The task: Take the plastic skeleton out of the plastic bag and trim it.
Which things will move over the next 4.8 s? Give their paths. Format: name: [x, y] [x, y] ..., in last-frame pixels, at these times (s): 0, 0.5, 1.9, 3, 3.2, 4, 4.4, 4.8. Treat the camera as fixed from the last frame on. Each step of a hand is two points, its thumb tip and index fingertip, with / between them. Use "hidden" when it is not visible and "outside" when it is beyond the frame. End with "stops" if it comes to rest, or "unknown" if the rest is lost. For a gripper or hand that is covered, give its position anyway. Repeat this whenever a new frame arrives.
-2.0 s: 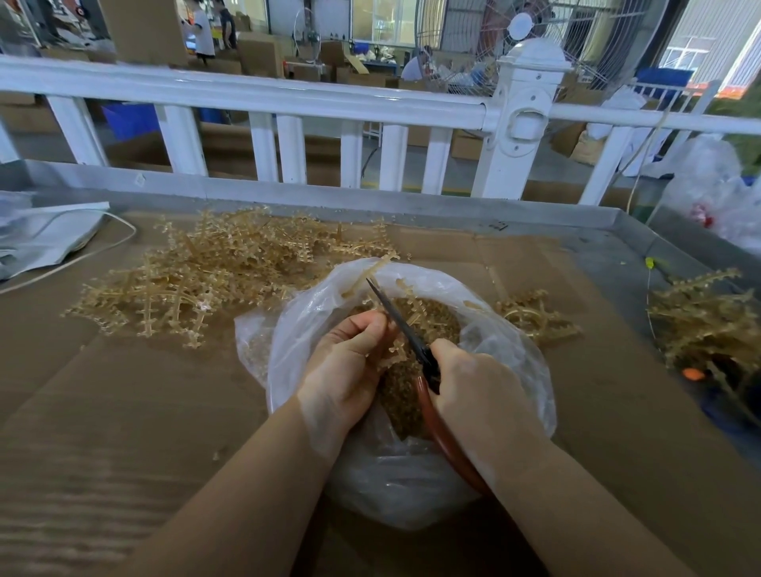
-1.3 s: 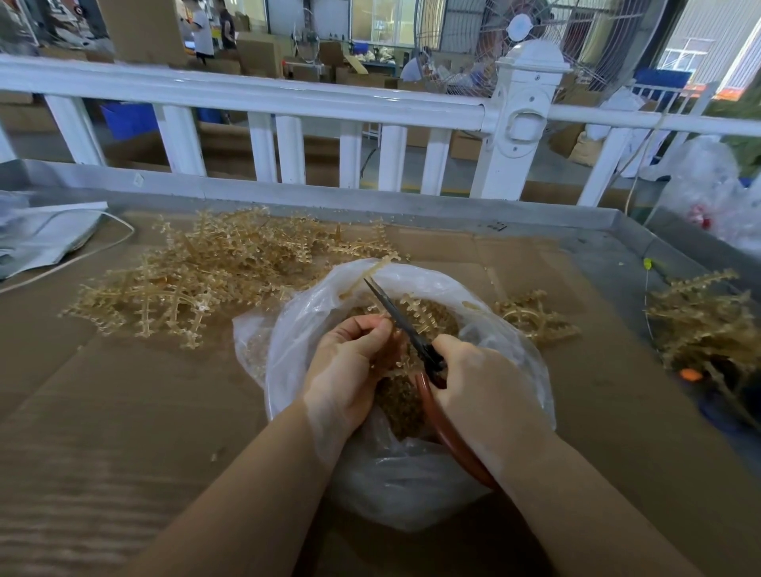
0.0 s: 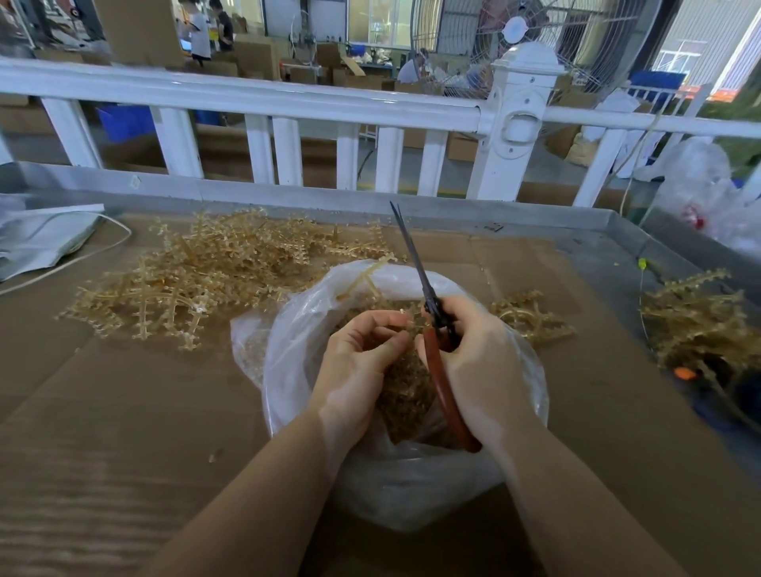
red-handled scissors: [439, 331] [448, 319] [479, 299] [478, 314] [477, 316] [471, 305] [483, 308] [487, 302]
golden plastic skeleton sprig: [404, 319] [412, 311] [411, 292] [408, 332] [415, 326] [402, 317] [396, 302] [419, 297]
left hand: [411, 337]/[417, 321] [417, 307]/[428, 315] [422, 345]/[431, 324] [388, 313]/[393, 312] [405, 343]/[405, 299] [402, 308]/[392, 302] [403, 312]/[400, 299] [414, 322]/[427, 313]
right hand: [421, 328]/[418, 314] [417, 313]/[420, 292] [449, 268]/[437, 282] [432, 314]/[444, 300] [432, 309]/[439, 304] [419, 327]/[438, 298] [439, 335]/[448, 293] [440, 311]/[451, 284]

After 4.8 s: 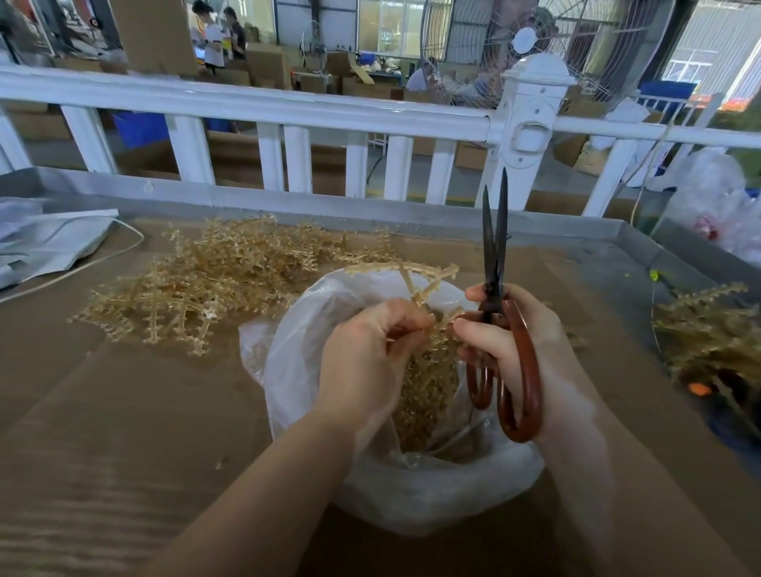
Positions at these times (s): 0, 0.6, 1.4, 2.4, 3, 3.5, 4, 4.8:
red-handled scissors: [497, 313] [492, 322] [515, 302] [488, 317] [458, 355] [469, 347] [495, 335] [461, 375]
golden plastic skeleton sprig: [428, 307] [438, 316] [441, 330] [420, 337] [412, 341] [413, 339] [417, 342] [399, 318]
left hand: [423, 332]/[437, 324] [426, 338]/[442, 324] [405, 295]/[421, 271] [390, 324]/[377, 307] [394, 351]/[389, 308] [395, 366]/[389, 309] [387, 348]/[379, 293] [363, 291]/[347, 245]
right hand: [449, 322]/[461, 294] [444, 331]/[458, 304] [468, 309]/[483, 281] [454, 318]/[466, 298] [419, 348]/[428, 352] [432, 341]/[439, 342] [473, 338]/[479, 312] [478, 340]/[459, 301]

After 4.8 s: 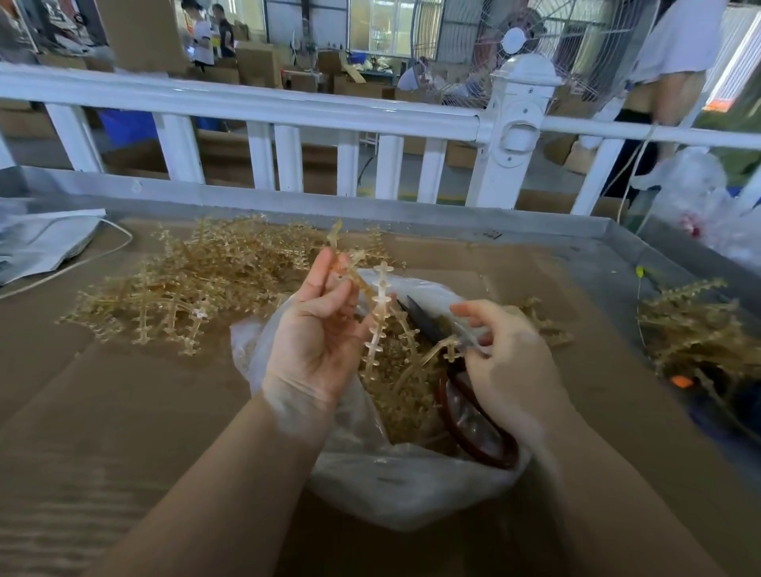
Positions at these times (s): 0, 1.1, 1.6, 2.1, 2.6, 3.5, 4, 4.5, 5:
golden plastic skeleton sprig: [390, 315] [526, 297] [504, 306] [485, 304] [520, 313] stops
golden plastic skeleton sprig: hidden hidden hidden hidden hidden hidden hidden [267, 250] [323, 144]
left hand: [353, 289]/[338, 244] [403, 349]/[414, 340] [399, 315]/[404, 314] [234, 303]/[229, 290] [208, 324]/[225, 293] [250, 275]/[250, 268] [290, 301]/[299, 286] [253, 220]/[243, 211] [266, 97]/[282, 98]
right hand: [468, 337]/[449, 299] [533, 291]/[538, 306] [558, 306]/[545, 311] [506, 330]/[491, 310] [557, 336]/[541, 333] [474, 345]/[465, 347] [473, 359]/[462, 356] stops

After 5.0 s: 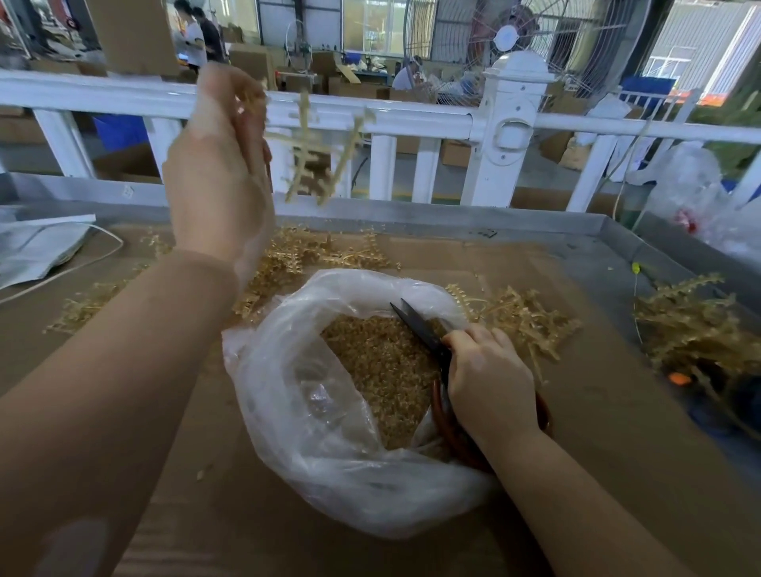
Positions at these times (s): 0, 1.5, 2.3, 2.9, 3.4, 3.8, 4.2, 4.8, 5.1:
red-handled scissors: [447, 363] [454, 366] [461, 358] [444, 344] [445, 345] [430, 321] [445, 313] [432, 316] [440, 335]
golden plastic skeleton sprig: [309, 145] [376, 322] [355, 309] [349, 307] [359, 312] [375, 314] [388, 323] [391, 325] [367, 316]
left hand: [248, 98]/[265, 99] [379, 344]/[363, 303] [381, 327]/[379, 311] [371, 321]/[373, 315] [371, 323]/[367, 311] [388, 336]/[388, 334] [388, 341]/[375, 334] [414, 351]/[411, 344] [384, 328]/[378, 318]
right hand: [468, 359]/[455, 356] [444, 355]/[459, 340] [437, 360]/[442, 331] [415, 349]/[429, 325] [412, 348]/[437, 326] [410, 333]/[421, 310] [425, 337]/[435, 303] [409, 329]/[420, 304] [405, 338]/[426, 321]

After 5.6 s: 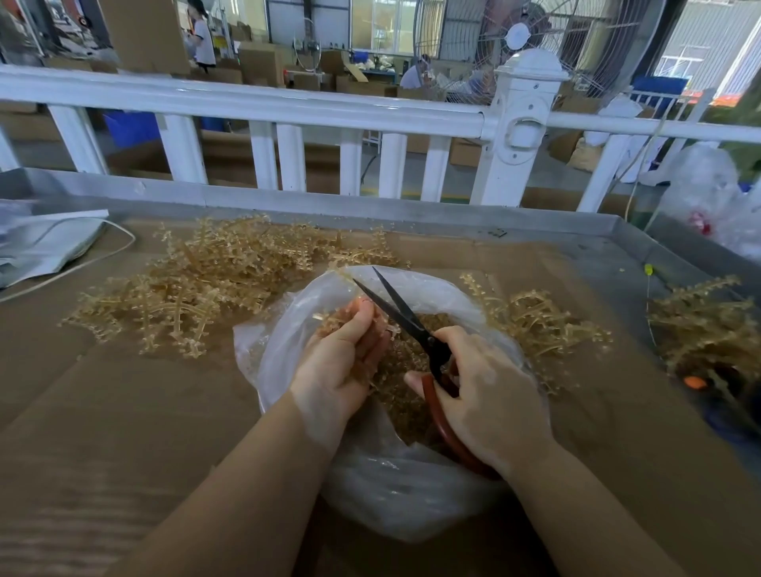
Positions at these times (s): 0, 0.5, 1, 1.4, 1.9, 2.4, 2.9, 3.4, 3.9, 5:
golden plastic skeleton sprig: [357, 309] [354, 310] [358, 310] [359, 311] [362, 312] [364, 312] [364, 311] [372, 312] [372, 312] [379, 330]
left hand: [376, 304]/[374, 302] [365, 299]/[374, 298] [385, 313]/[386, 303] [393, 323]/[390, 309] [395, 324]/[395, 311] [396, 327]/[394, 312] [384, 311]/[383, 303] [394, 321]/[391, 312] [392, 319]/[389, 309] [385, 321]/[384, 313]
right hand: [405, 372]/[425, 343] [403, 379]/[420, 349] [402, 373]/[420, 350] [401, 374]/[419, 350] [403, 371]/[422, 357] [408, 366]/[426, 362] stops

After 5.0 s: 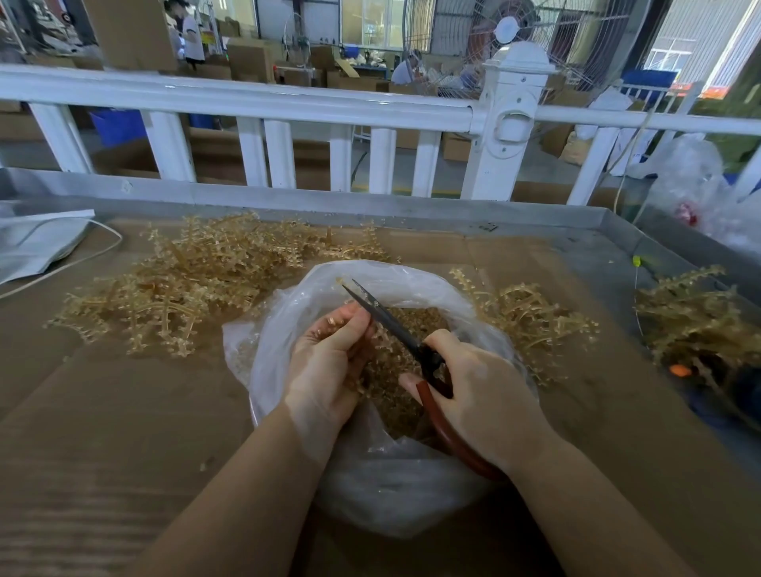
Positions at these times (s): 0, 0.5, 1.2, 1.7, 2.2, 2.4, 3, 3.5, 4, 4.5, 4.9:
golden plastic skeleton sprig: [369, 325] [374, 327] [378, 330] [378, 334] [382, 337] [382, 337] [383, 335] [380, 341] [378, 347] stops
left hand: [374, 316]/[374, 308] [380, 320]/[380, 311] [380, 326]/[375, 316] [367, 309]/[375, 311] [374, 317]/[381, 323] [377, 318]/[382, 321] [364, 304]/[370, 305] [368, 309]/[371, 317] [370, 311]/[368, 323] stops

